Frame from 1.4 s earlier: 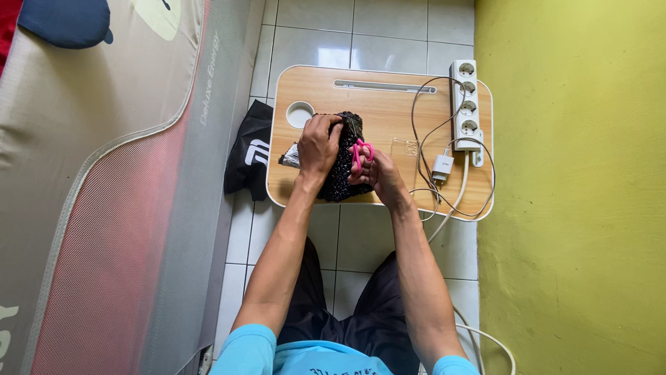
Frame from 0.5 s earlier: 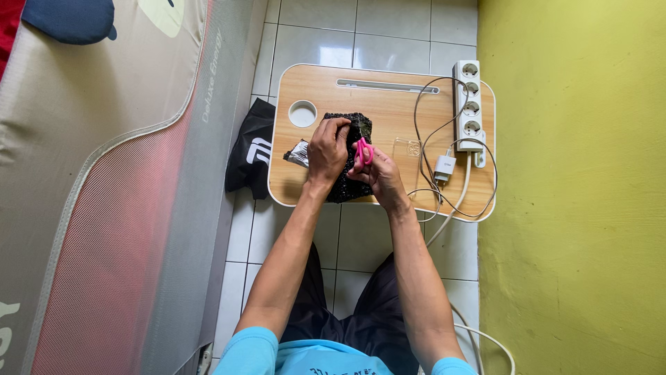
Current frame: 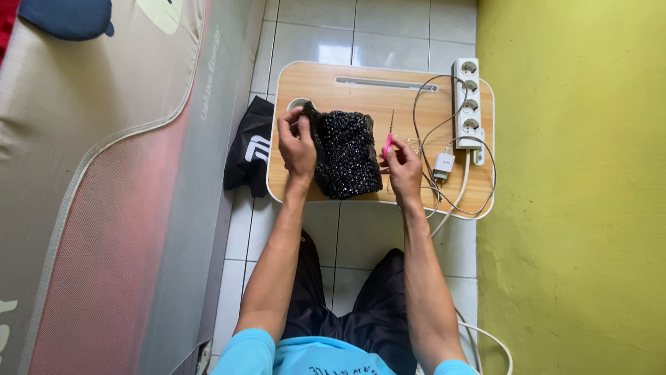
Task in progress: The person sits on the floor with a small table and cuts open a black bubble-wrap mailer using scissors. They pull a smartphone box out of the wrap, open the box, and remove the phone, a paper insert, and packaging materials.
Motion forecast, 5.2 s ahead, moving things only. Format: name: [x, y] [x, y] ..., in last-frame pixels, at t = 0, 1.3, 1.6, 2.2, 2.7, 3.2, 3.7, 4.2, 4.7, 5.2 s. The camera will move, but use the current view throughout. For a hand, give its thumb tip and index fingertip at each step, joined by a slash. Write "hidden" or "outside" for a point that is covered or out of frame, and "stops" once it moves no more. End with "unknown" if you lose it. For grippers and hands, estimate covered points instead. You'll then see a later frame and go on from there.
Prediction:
pink-handled scissors: [389, 139] [372, 136] [372, 136] [372, 136] [372, 136] [372, 136] hidden hidden hidden hidden
black bubble-wrap mailer: [343, 154] [328, 149] [329, 146] [337, 150] [338, 153] [305, 139] [306, 138] [329, 146] [333, 158] [343, 135]
left hand: [303, 116]/[302, 111] [328, 155]/[320, 154] [334, 159]/[336, 132] [340, 140]/[344, 136] [332, 137]/[336, 130] [303, 123]/[337, 132] [335, 162]/[334, 144] [328, 145]/[331, 134] [316, 142]/[322, 131] [304, 157]/[310, 141]
right hand: [388, 147]/[388, 137] [351, 162]/[369, 138] [345, 170]/[373, 135] [378, 168]/[370, 144] [372, 160]/[370, 144] [350, 185]/[359, 148] [359, 160]/[365, 133] [391, 145]/[377, 144] [400, 134]/[387, 138] [412, 131]/[416, 133]

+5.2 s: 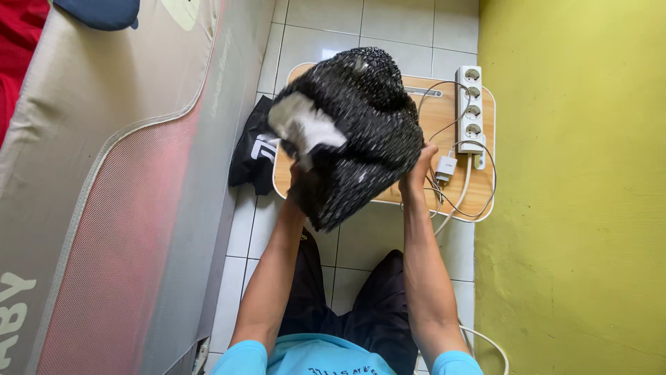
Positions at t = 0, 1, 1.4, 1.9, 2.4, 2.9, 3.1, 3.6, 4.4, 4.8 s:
black bubble-wrap mailer: [350, 135] [365, 123] [367, 123] [371, 134] [360, 140] [364, 126] [367, 123] [354, 121] [343, 123] [340, 120]
left hand: [311, 155]/[317, 140] [359, 142]/[351, 121] [358, 98]/[346, 76] [347, 112]/[356, 113] [355, 101]/[343, 97] [360, 141]/[346, 128] [371, 149]/[337, 116] [368, 137]/[339, 105] [330, 131]/[324, 110] [317, 130]/[329, 124]
right hand: [416, 134]/[420, 137] [382, 126]/[396, 110] [364, 154]/[388, 117] [393, 137]/[381, 128] [376, 141]/[368, 146] [409, 120]/[390, 121] [417, 118]/[393, 114] [405, 119]/[381, 115] [370, 145]/[370, 135] [366, 144]/[371, 135]

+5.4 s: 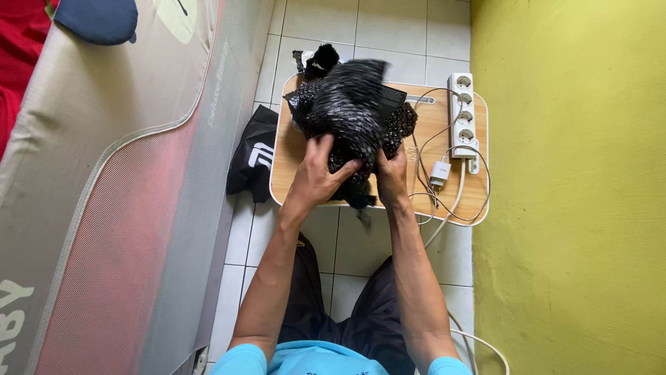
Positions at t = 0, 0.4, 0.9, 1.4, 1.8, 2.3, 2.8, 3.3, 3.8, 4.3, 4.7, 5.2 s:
black bubble-wrap mailer: [343, 120] [306, 118] [304, 113] [315, 114] [273, 127] [244, 142] [245, 151] stops
black box lid with phone picture: [391, 104] [382, 128] [376, 138] [363, 148] [383, 147] [370, 148] [364, 146] [349, 147] [349, 152] [339, 160] stops
black phone box base: hidden [382, 129] [376, 138] [363, 148] [382, 146] [369, 147] [363, 146] [348, 147] [352, 152] hidden hidden hidden
left hand: [352, 165]/[331, 135] [271, 111]/[278, 99] [301, 122]/[264, 97] [316, 150]/[302, 138] [260, 144]/[245, 128] [305, 149]/[293, 125] [318, 147]/[314, 138] [335, 143]/[335, 135] [342, 151]/[329, 132] [337, 148]/[332, 148] [332, 148]/[321, 141] [316, 143]/[318, 158]
right hand: [375, 142]/[376, 130] [382, 142]/[384, 134] [382, 143]/[381, 140] [369, 147]/[370, 144] [390, 148]/[394, 145] [380, 152]/[376, 148] [376, 148]/[369, 147] [364, 150]/[364, 138] [367, 158]/[351, 147] [359, 155]/[345, 152] [345, 151]/[348, 160] [354, 152]/[349, 158]

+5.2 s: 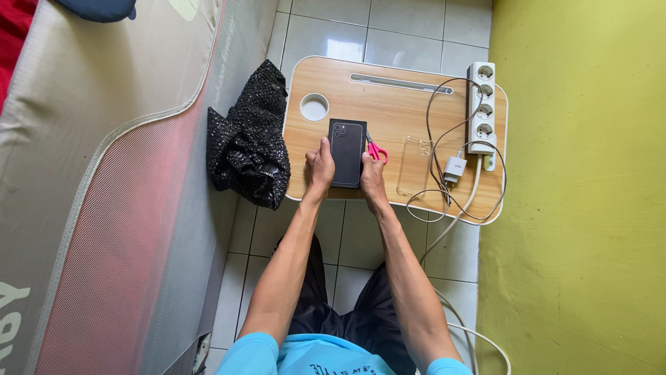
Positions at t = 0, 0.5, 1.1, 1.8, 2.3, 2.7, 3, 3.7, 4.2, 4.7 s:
black box lid with phone picture: [347, 153] [348, 152] [349, 151] [319, 132] [306, 148] stops
plain white paper insert: hidden hidden hidden [355, 140] [351, 149] [359, 157] [369, 148] [362, 147] [367, 148] [386, 150]
left hand: [325, 132]/[327, 148] [327, 133]/[335, 151] [335, 135]/[342, 134] [304, 121]/[290, 115] [296, 137]/[280, 125] [333, 153]/[333, 141] [347, 148]/[345, 141] [345, 146]/[344, 146] [340, 148]/[337, 147] [335, 146]/[333, 145]
right hand: [365, 144]/[359, 149] [366, 152]/[353, 151] [370, 153]/[363, 140] [342, 137]/[336, 134] [341, 153]/[350, 142] [364, 157]/[371, 160] [380, 151]/[377, 151] [373, 150]/[369, 148] [375, 148]/[370, 147] [409, 148]/[371, 148]

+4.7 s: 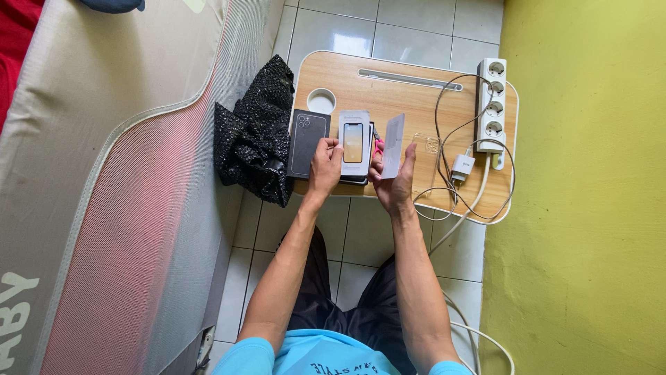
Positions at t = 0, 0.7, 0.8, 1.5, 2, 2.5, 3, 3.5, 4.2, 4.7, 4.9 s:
plain white paper insert: [393, 147] [382, 142] [383, 140] [377, 136] [381, 134] [389, 136] [399, 137] stops
folded Hello leaflet with phone pictures: [354, 143] [360, 148] [361, 148] [356, 147] [357, 149] [360, 146] [355, 148] [358, 146] [361, 144] stops
left hand: [342, 142]/[339, 141] [344, 146]/[343, 145] [347, 146]/[343, 147] [340, 144]/[340, 146] [341, 145]/[342, 147] [345, 140]/[344, 140] [342, 143]/[340, 144] [347, 138]/[347, 145] [354, 142]/[350, 144] [357, 150]/[352, 150] [357, 151]/[352, 152]
right hand: [416, 145]/[378, 144] [383, 145]/[379, 137] [383, 146]/[380, 138] [379, 143]/[377, 134] [382, 141]/[378, 134] [376, 143]/[383, 139] [370, 160]/[372, 158] [371, 156]/[373, 155] [365, 152]/[372, 140] [364, 142]/[364, 132] [369, 142]/[365, 132]

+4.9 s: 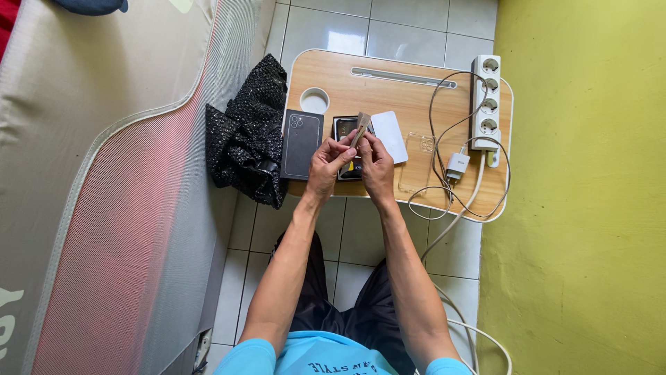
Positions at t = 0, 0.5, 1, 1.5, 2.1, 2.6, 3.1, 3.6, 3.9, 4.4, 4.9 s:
folded Hello leaflet with phone pictures: [357, 139] [355, 142] [353, 142] [359, 141] [356, 142] [349, 142] [347, 137] [367, 139] [394, 132] [417, 128] [389, 141]
left hand: [351, 151]/[346, 152] [347, 142]/[342, 142] [344, 138]/[337, 140] [341, 140]/[332, 136] [338, 139]/[335, 134] [341, 143]/[331, 127] [333, 130]/[349, 124] [344, 140]/[333, 128] [357, 138]/[340, 116] [364, 130]/[356, 114] [367, 124]/[355, 120]
right hand: [362, 141]/[359, 131] [365, 139]/[361, 135] [346, 161]/[371, 132] [371, 148]/[368, 156] [375, 149]/[370, 147] [373, 154]/[371, 143] [369, 156]/[362, 146] [387, 148]/[387, 138] [407, 144]/[414, 134] [417, 148]/[432, 135] [371, 157]/[373, 153]

